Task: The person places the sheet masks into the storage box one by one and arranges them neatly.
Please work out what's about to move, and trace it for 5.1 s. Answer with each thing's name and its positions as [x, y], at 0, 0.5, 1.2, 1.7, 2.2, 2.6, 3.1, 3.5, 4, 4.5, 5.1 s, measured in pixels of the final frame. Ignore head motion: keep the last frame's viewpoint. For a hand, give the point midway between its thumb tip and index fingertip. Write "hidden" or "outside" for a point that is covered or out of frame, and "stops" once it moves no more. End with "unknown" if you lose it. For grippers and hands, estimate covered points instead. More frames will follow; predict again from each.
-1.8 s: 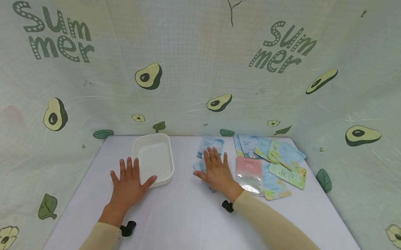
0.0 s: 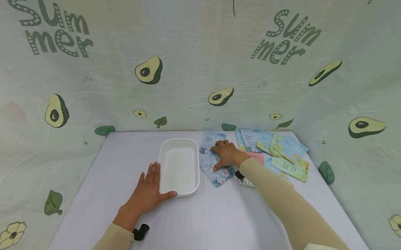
blue lotus-print sheet mask: [217, 169] [223, 167] [230, 165] [225, 146] [191, 154] [184, 164] [183, 166] stops
blue lotus-print sheet mask: [213, 142] [213, 142] [213, 142] [213, 142] [213, 142] [213, 142] [213, 142] [213, 142] [217, 143] [220, 155] [221, 160]
right hand: [212, 161] [223, 158] [231, 153] [232, 135] [197, 141] [187, 151] [188, 155] [193, 146] [210, 154] [217, 170] [223, 155]

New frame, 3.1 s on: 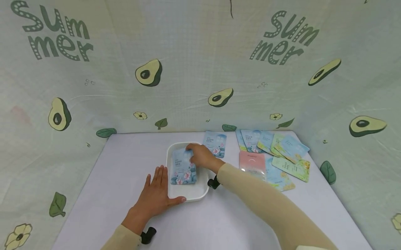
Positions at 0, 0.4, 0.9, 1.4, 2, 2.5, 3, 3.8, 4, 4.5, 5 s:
blue lotus-print sheet mask: [215, 144] [215, 144] [217, 144] [220, 155] [221, 161] [220, 161] [222, 158] [225, 152] [225, 149] [217, 138] [194, 149]
right hand: [188, 156] [193, 147] [210, 155] [218, 171] [223, 156] [223, 158] [228, 149] [231, 142] [231, 138] [224, 127] [202, 138]

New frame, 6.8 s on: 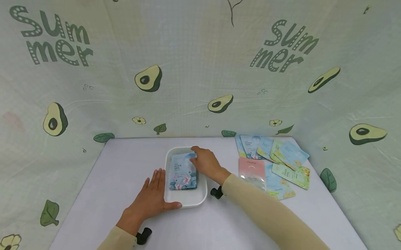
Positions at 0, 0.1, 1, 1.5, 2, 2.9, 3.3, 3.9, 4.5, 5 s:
pink and silver sheet mask: [253, 175] [253, 175] [253, 176] [235, 176] [233, 176] [232, 176] [232, 168] [232, 158] [220, 153] [194, 161]
right hand: [191, 155] [194, 154] [261, 189] [241, 191] [236, 168] [233, 170] [235, 164] [237, 153] [227, 145] [201, 153]

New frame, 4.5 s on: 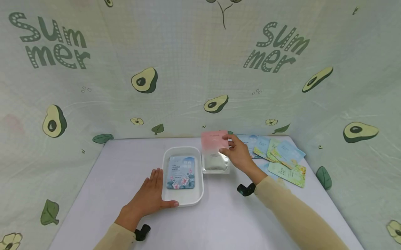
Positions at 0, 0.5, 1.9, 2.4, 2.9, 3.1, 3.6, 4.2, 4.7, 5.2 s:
pink and silver sheet mask: [216, 152] [191, 160] [180, 175] stops
blue lotus-print sheet mask: [250, 144] [250, 144] [250, 144] [250, 144] [249, 145] [249, 145] [244, 146] [227, 165] [226, 169] [226, 170]
right hand: [223, 145] [197, 153] [189, 161] [220, 160] [247, 161] [247, 161] [236, 162] [217, 185] [228, 163] [230, 167]

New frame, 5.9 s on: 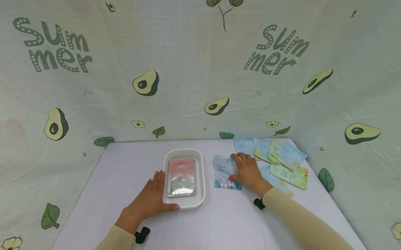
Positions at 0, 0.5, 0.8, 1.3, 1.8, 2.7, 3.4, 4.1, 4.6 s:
blue lotus-print sheet mask: [227, 172] [228, 170] [228, 166] [224, 161] [215, 155] [185, 169] [181, 174] stops
right hand: [232, 168] [234, 162] [235, 158] [232, 153] [222, 147] [189, 160] [186, 165] [228, 158] [245, 164]

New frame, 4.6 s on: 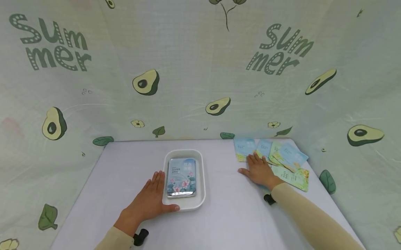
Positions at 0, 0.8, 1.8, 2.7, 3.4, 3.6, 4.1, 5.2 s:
light blue and yellow sheet mask: [246, 150] [229, 169] [231, 170] [230, 168] [228, 165] [228, 163] [227, 157] [186, 168]
right hand: [245, 164] [233, 178] [235, 166] [234, 162] [238, 156] [238, 154] [238, 147] [195, 158]

